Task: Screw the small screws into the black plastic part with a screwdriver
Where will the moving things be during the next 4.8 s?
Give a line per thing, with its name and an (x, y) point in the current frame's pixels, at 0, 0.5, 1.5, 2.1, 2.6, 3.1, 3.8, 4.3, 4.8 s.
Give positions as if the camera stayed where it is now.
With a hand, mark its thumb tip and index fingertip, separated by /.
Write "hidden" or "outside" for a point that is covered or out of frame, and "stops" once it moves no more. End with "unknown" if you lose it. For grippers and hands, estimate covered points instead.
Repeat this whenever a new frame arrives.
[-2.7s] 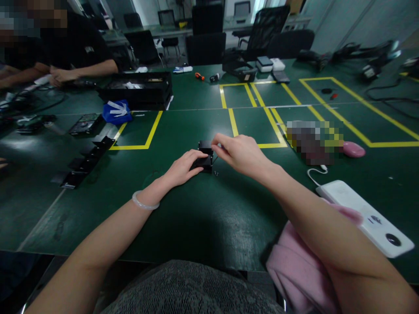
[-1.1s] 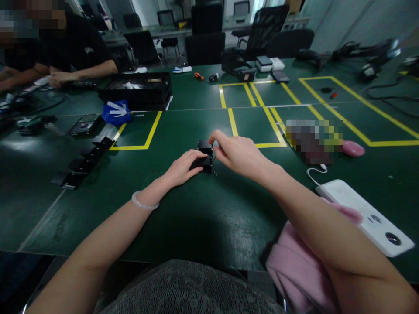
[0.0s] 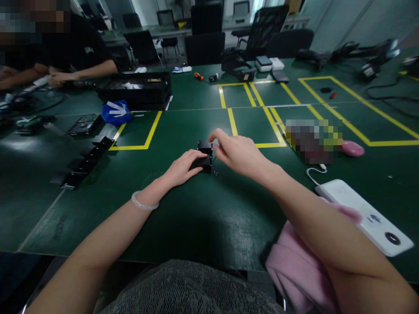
left hand: (201, 167)/(206, 157) (201, 167)/(207, 157) (202, 167)/(207, 158) (200, 167)/(207, 160) (208, 170)/(210, 163) (209, 168)/(210, 160) (209, 167)/(204, 161) (190, 146)/(195, 148) (200, 156)/(203, 155)

